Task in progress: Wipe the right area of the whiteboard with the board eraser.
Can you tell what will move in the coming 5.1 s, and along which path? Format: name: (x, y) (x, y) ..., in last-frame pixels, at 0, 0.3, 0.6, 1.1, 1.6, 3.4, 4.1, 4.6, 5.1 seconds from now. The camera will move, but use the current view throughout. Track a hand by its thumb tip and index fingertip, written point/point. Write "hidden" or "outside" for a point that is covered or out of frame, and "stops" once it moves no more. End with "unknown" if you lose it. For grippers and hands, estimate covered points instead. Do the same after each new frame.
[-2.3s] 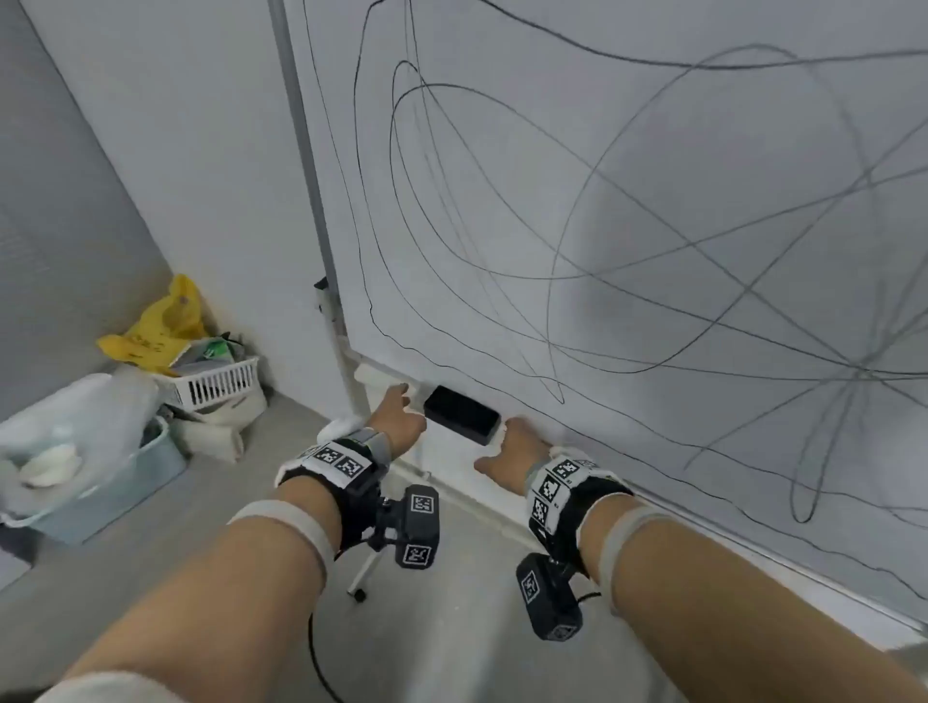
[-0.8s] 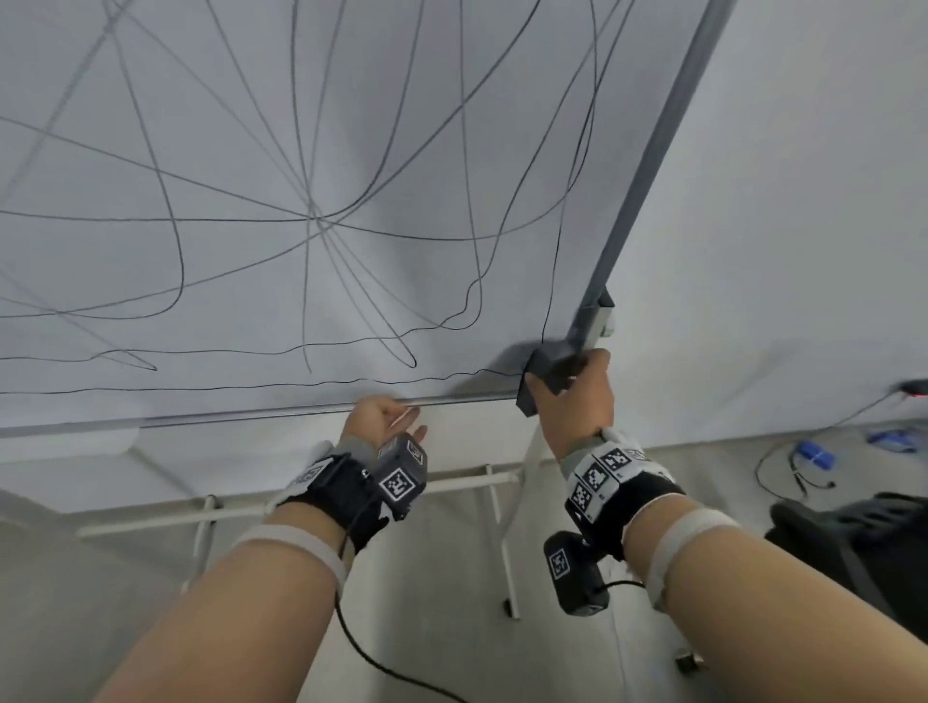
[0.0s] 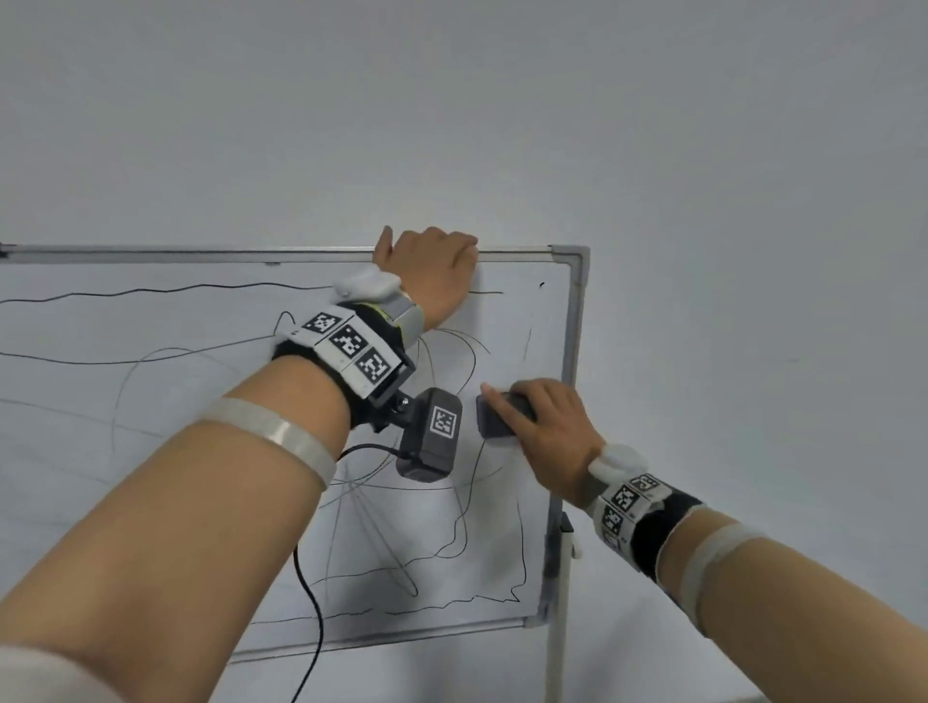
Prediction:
dark grey board eraser: (505, 415) (548, 275) (512, 407) (509, 387) (511, 512) (495, 567) (421, 585) (298, 599) (171, 615)
left hand: (463, 243)/(474, 244) (465, 248)/(475, 245) (453, 253)/(475, 240) (453, 272)/(469, 242) (463, 291)/(466, 248) (426, 631)/(428, 613) (335, 617)/(339, 612) (229, 611)/(284, 610) (83, 641)/(178, 622)
right hand: (532, 437)/(496, 380) (565, 305)/(559, 238) (532, 412)/(492, 382) (520, 394)/(494, 365) (537, 518)/(485, 505) (524, 579)/(496, 545) (458, 589)/(419, 570) (341, 601)/(293, 590) (210, 610)/(186, 608)

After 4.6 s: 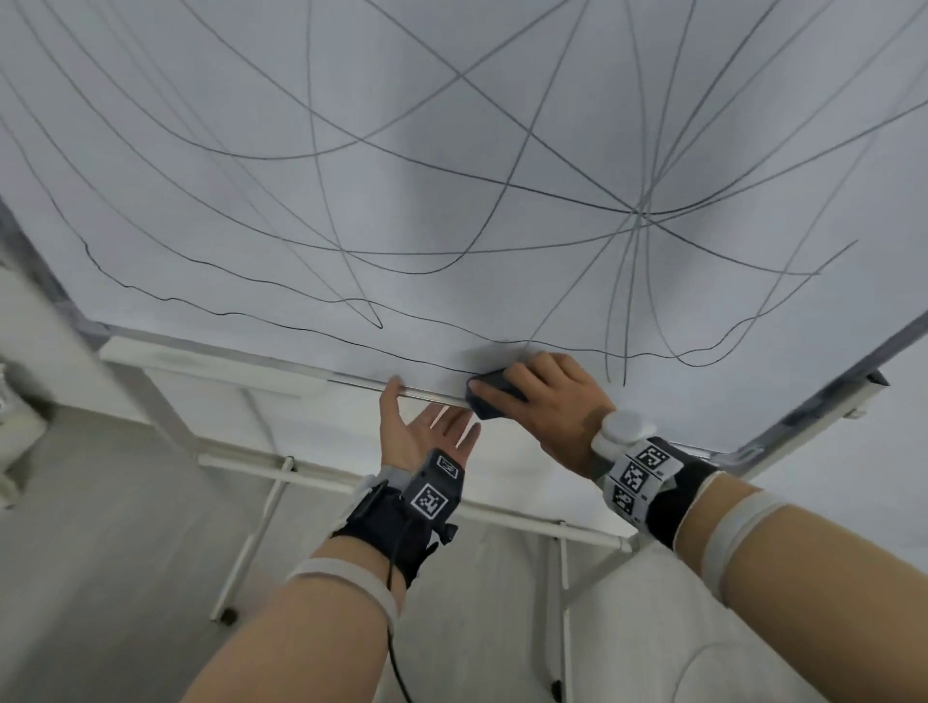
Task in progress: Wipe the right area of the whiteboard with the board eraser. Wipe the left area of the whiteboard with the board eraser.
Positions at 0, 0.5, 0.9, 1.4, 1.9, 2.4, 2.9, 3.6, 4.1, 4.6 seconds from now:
dark grey board eraser: (500, 393) (360, 359) (283, 341) (259, 331) (182, 351) (98, 324) (74, 343) outside outside outside
left hand: (412, 374)/(459, 391) (250, 349)/(341, 359) (192, 344)/(291, 340) (81, 321)/(196, 323) (104, 364)/(223, 356) outside/(106, 333) outside/(115, 346) outside outside outside
right hand: (542, 410)/(486, 378) (397, 368)/(358, 351) (321, 342)/(280, 328) (312, 353)/(243, 316) (222, 375)/(171, 338) (143, 352)/(96, 319) (113, 367)/(89, 352) (28, 258)/outside outside outside

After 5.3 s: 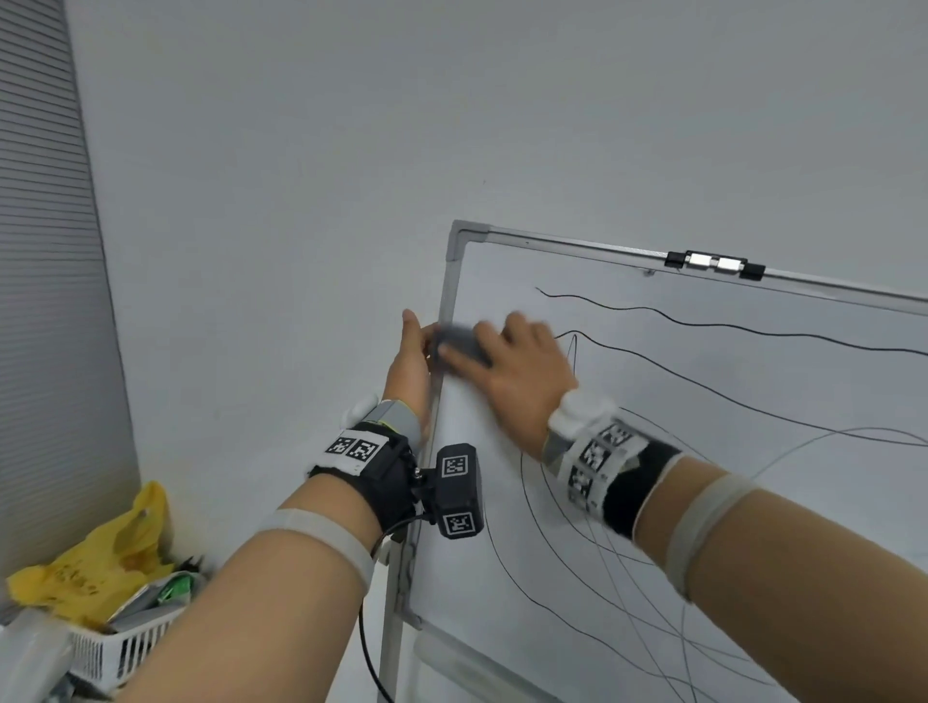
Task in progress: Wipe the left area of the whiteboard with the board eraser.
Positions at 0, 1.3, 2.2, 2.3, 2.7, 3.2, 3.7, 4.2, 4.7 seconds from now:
dark grey board eraser: (467, 348) (507, 350) (658, 308) (719, 322) (515, 338) (545, 363) (671, 320) (658, 385) (687, 468)
left hand: (408, 311)/(458, 328) (429, 332)/(465, 367) (553, 221)/(574, 237) (546, 210)/(565, 232) (524, 228)/(559, 232) (525, 246)/(556, 226) (557, 233)/(574, 234) (621, 233)/(587, 259) (736, 236)/(697, 245)
right hand: (494, 372)/(453, 342) (534, 381)/(492, 341) (650, 349)/(665, 283) (689, 357)/(732, 294) (518, 363)/(500, 319) (551, 395)/(530, 352) (644, 351)/(666, 285) (657, 411)/(645, 356) (702, 504)/(664, 448)

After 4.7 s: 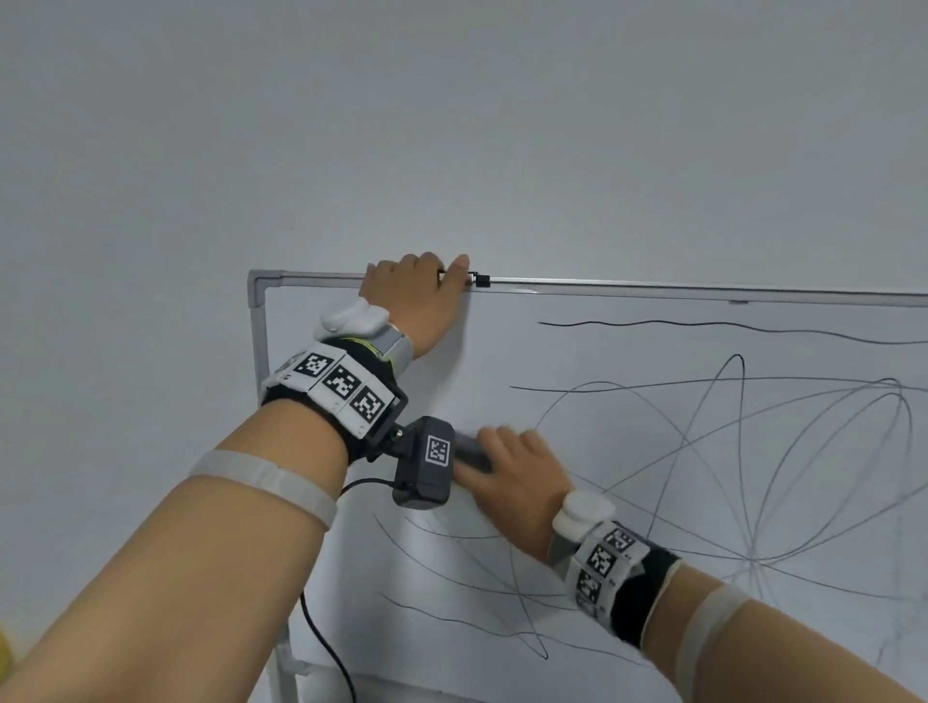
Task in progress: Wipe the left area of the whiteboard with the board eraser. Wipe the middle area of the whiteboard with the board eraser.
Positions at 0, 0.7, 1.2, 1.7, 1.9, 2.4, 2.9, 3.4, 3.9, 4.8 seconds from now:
dark grey board eraser: (471, 454) (679, 330) (653, 327) (529, 382) (721, 364) (626, 364) outside outside outside (790, 427)
left hand: (447, 259)/(440, 266) (522, 258)/(496, 289) (564, 251)/(549, 280) (549, 272)/(564, 264) (549, 283)/(575, 267) (658, 272)/(648, 274) (716, 292)/(700, 281) (708, 295)/(699, 286) (752, 294)/(739, 285) (721, 292)/(712, 283)
right hand: (492, 480)/(445, 441) (644, 348)/(692, 293) (627, 352)/(655, 293) (515, 418)/(516, 361) (687, 383)/(738, 333) (620, 395)/(616, 335) (926, 367)/outside outside (916, 434)/outside (763, 452)/(792, 402)

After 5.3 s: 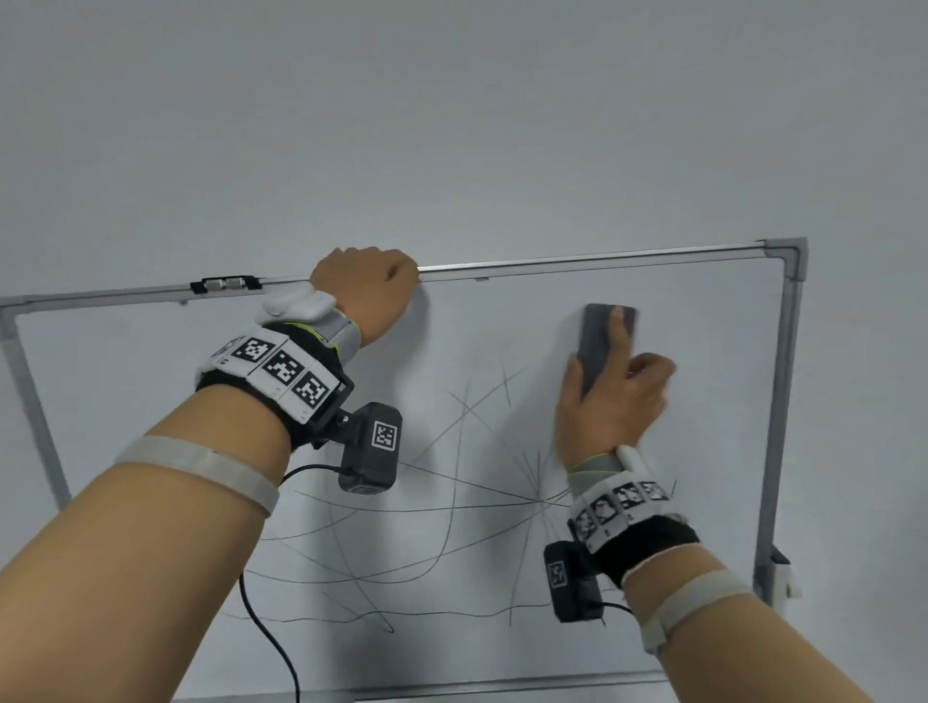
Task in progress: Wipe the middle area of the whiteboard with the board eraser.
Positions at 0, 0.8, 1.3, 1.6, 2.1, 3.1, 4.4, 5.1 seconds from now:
dark grey board eraser: (606, 345) (390, 378) (532, 368) (287, 403) (365, 389) (235, 613) (245, 503) (275, 564)
left hand: (397, 263)/(405, 282) (274, 284)/(295, 273) (247, 278)/(283, 268) (203, 285)/(228, 277) (136, 293)/(177, 284) (83, 558)/(110, 560) (131, 645)/(101, 669) outside
right hand: (570, 358)/(616, 314) (374, 404)/(383, 349) (500, 385)/(543, 346) (274, 434)/(283, 379) (342, 414)/(367, 365) (282, 619)/(212, 629) (289, 520)/(223, 503) (331, 576)/(260, 569)

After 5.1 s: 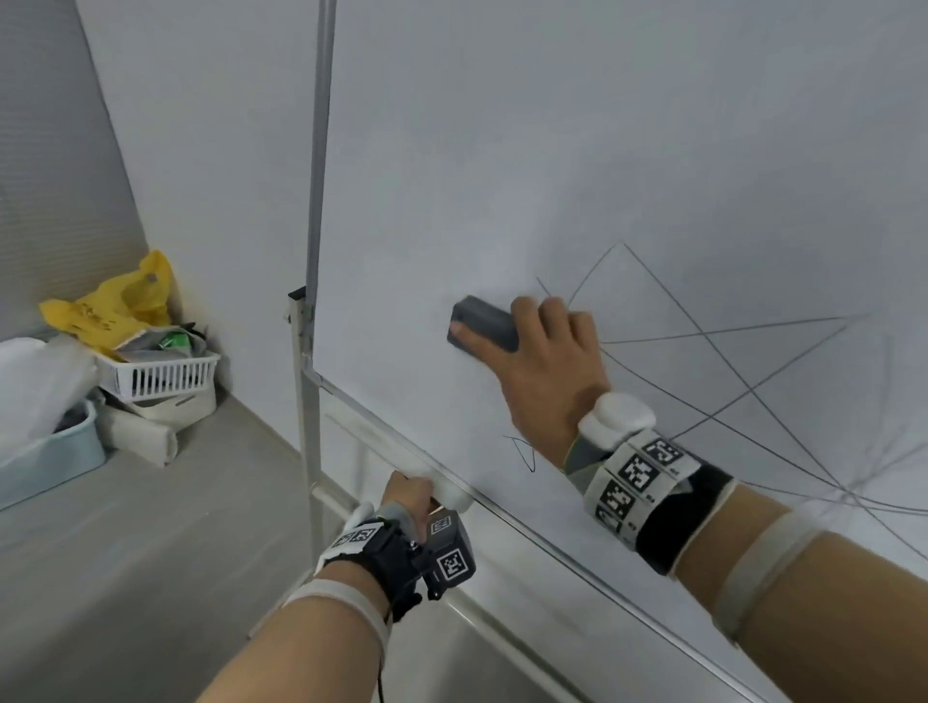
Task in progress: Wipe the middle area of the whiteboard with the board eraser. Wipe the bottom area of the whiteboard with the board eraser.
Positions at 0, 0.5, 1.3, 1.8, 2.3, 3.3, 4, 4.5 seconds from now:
dark grey board eraser: (487, 328) (555, 260) (516, 390) (584, 252) (578, 414) (643, 350) (627, 454) (814, 297)
left hand: (437, 485)/(433, 477) (427, 500)/(431, 488) (450, 491)/(497, 507) (486, 508)/(531, 514) (496, 521)/(534, 529) (482, 520)/(513, 532) (498, 528)/(536, 530) (562, 565)/(592, 569)
right hand: (533, 375)/(471, 323) (595, 297)/(545, 235) (557, 423)/(501, 390) (631, 299)/(567, 239) (613, 437)/(556, 411) (649, 367)/(633, 331) (677, 497)/(608, 451) (853, 350)/(802, 276)

